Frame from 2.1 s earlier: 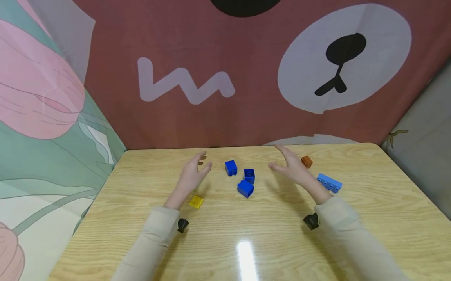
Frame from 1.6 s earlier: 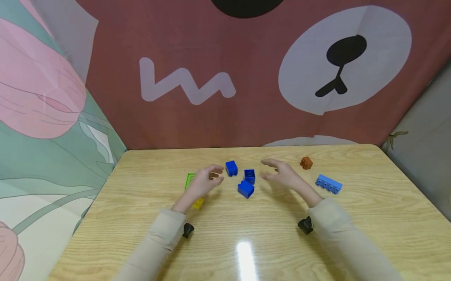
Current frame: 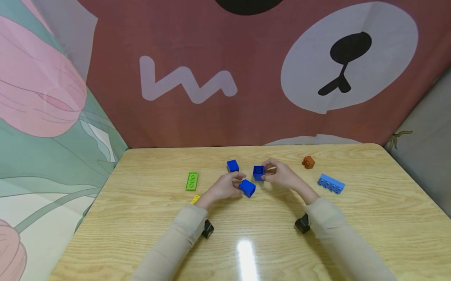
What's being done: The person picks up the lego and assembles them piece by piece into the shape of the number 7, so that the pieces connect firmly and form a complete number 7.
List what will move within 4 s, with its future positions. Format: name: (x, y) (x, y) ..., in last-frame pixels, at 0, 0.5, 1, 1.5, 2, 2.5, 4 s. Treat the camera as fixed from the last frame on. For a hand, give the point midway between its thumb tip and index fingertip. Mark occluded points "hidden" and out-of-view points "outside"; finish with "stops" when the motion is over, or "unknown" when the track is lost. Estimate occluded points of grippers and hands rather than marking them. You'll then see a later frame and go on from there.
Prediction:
dark blue square brick: (259, 173) (263, 173) (265, 174) (260, 177) (252, 179) (245, 185) (244, 189)
dark blue square brick: (247, 188) (246, 189) (239, 183) (235, 175) (235, 173) (235, 174) (244, 176)
left hand: (247, 185) (247, 188) (241, 180) (235, 173) (237, 171) (239, 171) (246, 175)
right hand: (264, 172) (264, 172) (262, 173) (258, 176) (252, 178) (247, 183) (247, 175)

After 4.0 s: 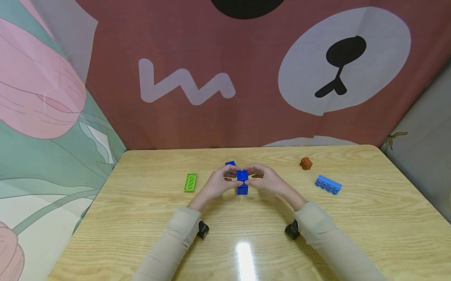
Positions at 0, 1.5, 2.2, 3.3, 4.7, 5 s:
dark blue square brick: (230, 164) (230, 164) (230, 164) (231, 169) (223, 163) (221, 162)
left hand: (244, 176) (244, 177) (236, 168) (231, 167) (224, 161) (223, 160)

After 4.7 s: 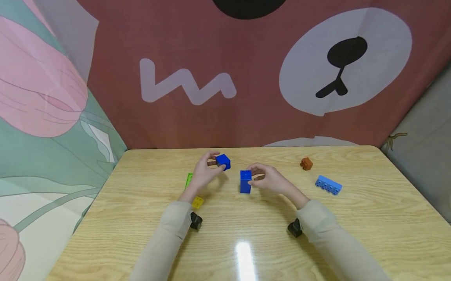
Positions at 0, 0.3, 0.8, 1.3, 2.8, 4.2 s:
dark blue square brick: (246, 177) (244, 177) (244, 176) (241, 175) (237, 177) (237, 177)
dark blue square brick: (223, 162) (221, 161) (221, 161) (225, 162) (237, 165) (237, 166)
left hand: (224, 160) (224, 160) (224, 162) (225, 161) (237, 164) (237, 161)
right hand: (249, 177) (248, 176) (247, 176) (245, 174) (242, 163) (241, 164)

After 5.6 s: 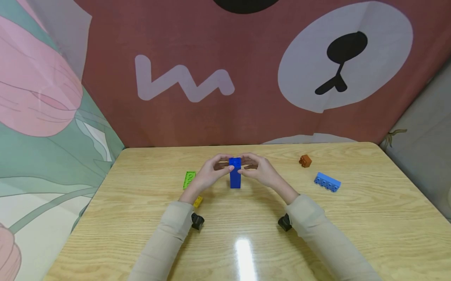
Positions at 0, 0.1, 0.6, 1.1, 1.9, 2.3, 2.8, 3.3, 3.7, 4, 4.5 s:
lime green rectangular plate: (189, 180) (189, 180) (189, 180) (189, 180) (189, 180) (189, 180) (190, 181) (191, 180) (191, 178) (193, 170) (200, 163)

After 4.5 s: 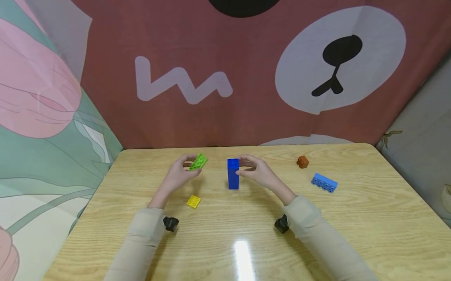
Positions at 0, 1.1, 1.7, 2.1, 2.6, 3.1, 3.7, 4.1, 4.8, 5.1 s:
lime green rectangular plate: (198, 163) (221, 160) (227, 161) (227, 158) (228, 157) (228, 157) (228, 158) stops
left hand: (201, 163) (223, 160) (228, 160) (224, 158) (222, 153) (223, 154) (222, 157) (224, 159) stops
right hand: (238, 164) (242, 155) (238, 158) (239, 158) (241, 155) (240, 156) (236, 157) stops

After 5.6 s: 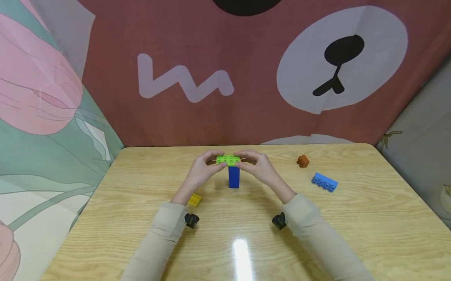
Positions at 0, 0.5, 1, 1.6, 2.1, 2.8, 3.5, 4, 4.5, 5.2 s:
yellow square plate: (194, 201) (194, 201) (194, 201) (194, 201) (194, 201) (194, 200) (197, 190) (200, 170) (207, 163) (211, 163)
left hand: (227, 159) (224, 158) (212, 169) (201, 180) (197, 190) (198, 201) (201, 192) (205, 171) (213, 163) (218, 163)

